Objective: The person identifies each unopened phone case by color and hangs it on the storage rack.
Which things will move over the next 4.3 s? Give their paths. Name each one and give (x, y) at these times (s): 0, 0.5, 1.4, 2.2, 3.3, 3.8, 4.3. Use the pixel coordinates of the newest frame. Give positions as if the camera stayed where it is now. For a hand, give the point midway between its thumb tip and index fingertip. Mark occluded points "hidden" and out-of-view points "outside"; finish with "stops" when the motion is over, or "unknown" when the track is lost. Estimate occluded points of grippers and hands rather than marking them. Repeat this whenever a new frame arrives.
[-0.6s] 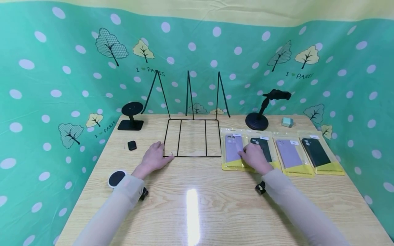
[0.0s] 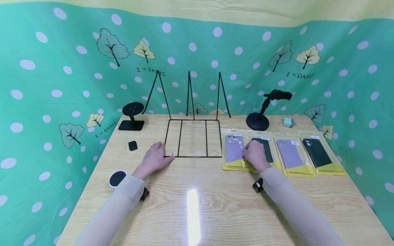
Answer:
purple phone case in yellow pouch: (235, 149) (235, 149) (238, 147) (226, 146) (201, 153) (194, 150) (192, 144)
right hand: (243, 152) (248, 152) (247, 147) (237, 146) (215, 154) (208, 149) (205, 145)

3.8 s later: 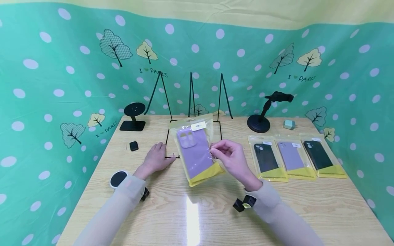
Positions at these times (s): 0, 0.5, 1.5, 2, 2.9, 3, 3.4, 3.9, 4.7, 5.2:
purple phone case in yellow pouch: (196, 150) (194, 145) (193, 126) (193, 117) (195, 103) (195, 102) (193, 99) (193, 98) stops
right hand: (210, 150) (207, 146) (204, 126) (203, 117) (205, 103) (205, 102) (202, 100) (201, 102) (209, 107) (215, 117)

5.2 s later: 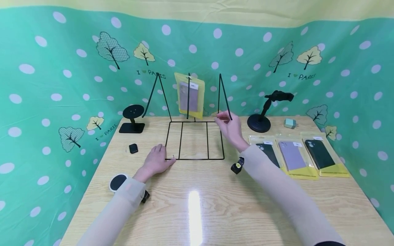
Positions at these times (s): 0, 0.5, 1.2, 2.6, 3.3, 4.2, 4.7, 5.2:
black phone case in yellow pouch: (268, 154) (268, 154) (268, 154) (268, 154) (263, 157) (258, 153) (254, 152) (249, 153)
right hand: (214, 117) (223, 127) (256, 137) (270, 158) (269, 156) (266, 147) (262, 145) (257, 144)

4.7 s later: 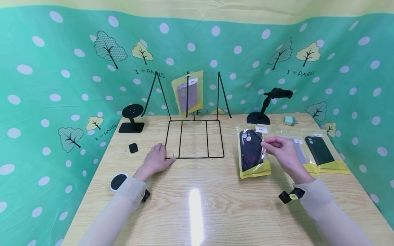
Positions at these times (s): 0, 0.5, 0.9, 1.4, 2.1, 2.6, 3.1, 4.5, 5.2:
black phone case in yellow pouch: (252, 150) (245, 151) (240, 152) (235, 149) (231, 145) (234, 147) (232, 140) (220, 103) (218, 97)
right hand: (261, 143) (256, 142) (250, 142) (245, 139) (242, 135) (243, 136) (241, 129) (227, 96) (227, 93)

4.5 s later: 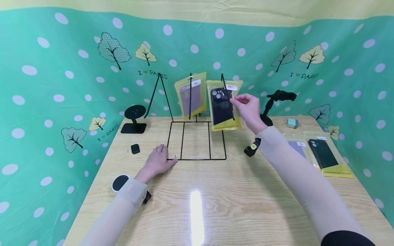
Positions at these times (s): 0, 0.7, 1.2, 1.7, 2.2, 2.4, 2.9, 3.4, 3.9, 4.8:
right hand: (230, 98) (230, 95) (236, 99) (243, 113) (267, 134) (277, 140) (295, 150) (297, 162) (299, 164) (304, 158)

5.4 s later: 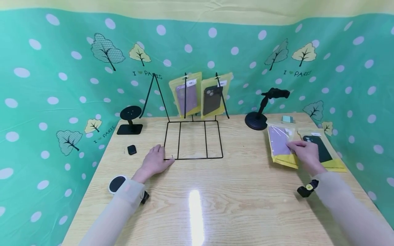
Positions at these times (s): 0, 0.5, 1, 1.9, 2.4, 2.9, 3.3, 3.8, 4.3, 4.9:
purple phone case in yellow pouch: (281, 143) (261, 142) (246, 143) (222, 150) (211, 150) (200, 147) (194, 144) (192, 141) (192, 127) (192, 117)
right hand: (289, 143) (268, 140) (253, 141) (229, 149) (219, 149) (209, 148) (204, 144) (201, 141) (200, 126) (198, 118)

